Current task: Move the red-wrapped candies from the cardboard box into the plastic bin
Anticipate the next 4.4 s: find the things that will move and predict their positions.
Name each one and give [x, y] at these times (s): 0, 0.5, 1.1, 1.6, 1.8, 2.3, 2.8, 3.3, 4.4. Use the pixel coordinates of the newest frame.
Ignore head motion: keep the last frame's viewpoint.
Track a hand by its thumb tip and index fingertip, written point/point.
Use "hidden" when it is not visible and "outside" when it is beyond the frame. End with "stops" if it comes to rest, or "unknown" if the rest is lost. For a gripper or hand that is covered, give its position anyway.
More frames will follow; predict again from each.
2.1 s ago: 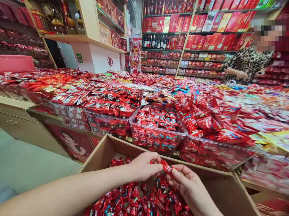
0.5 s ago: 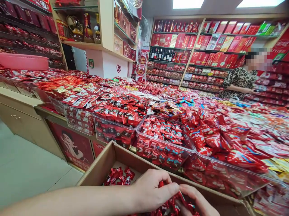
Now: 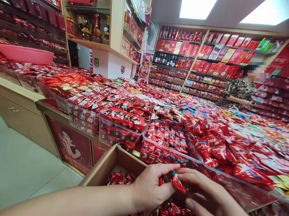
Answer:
red-wrapped candy: [178, 183] [183, 195] [179, 188] [174, 174] [190, 148] hidden hidden hidden hidden
red-wrapped candy: hidden [163, 192] [161, 186] [159, 180] [161, 184] [161, 193] [164, 179] [178, 191] [160, 130]
left hand: [185, 189]/[189, 171] [183, 201]/[188, 186] [179, 193]/[183, 177] [173, 183]/[178, 161] [174, 190]/[176, 158] [172, 198]/[182, 190] [167, 165]/[176, 171] [181, 191]/[181, 178] [164, 195]/[173, 187]
right hand: [191, 190]/[181, 176] [170, 144]/[172, 146] [177, 146]/[177, 149] [184, 191]/[181, 189] [191, 155]/[190, 154] [168, 144]/[171, 147] [176, 139]/[174, 139] [184, 187]/[181, 193] [162, 131]/[158, 132]

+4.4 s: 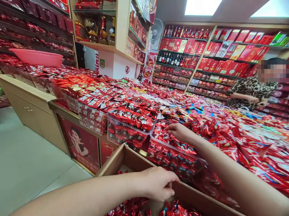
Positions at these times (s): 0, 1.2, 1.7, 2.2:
left hand: [172, 194]/[181, 186] [156, 210]/[160, 191] [153, 215]/[156, 198] outside/[175, 215]

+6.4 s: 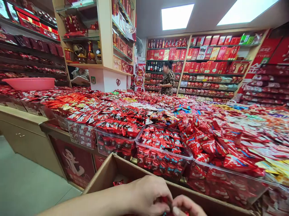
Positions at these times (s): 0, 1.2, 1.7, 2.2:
red-wrapped candy: hidden [167, 208] [167, 197] [168, 182]
left hand: [168, 213]/[173, 207] outside/[173, 215] outside/[174, 215] [169, 172]/[170, 166]

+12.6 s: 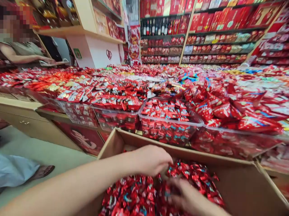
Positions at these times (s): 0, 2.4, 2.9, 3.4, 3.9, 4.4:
red-wrapped candy: hidden hidden hidden hidden [178, 182] [192, 171]
left hand: [168, 166]/[172, 168] [186, 99]/[182, 102] [191, 96]/[189, 96] [172, 206]/[172, 198] [167, 186]/[174, 166] [184, 179]/[188, 156]

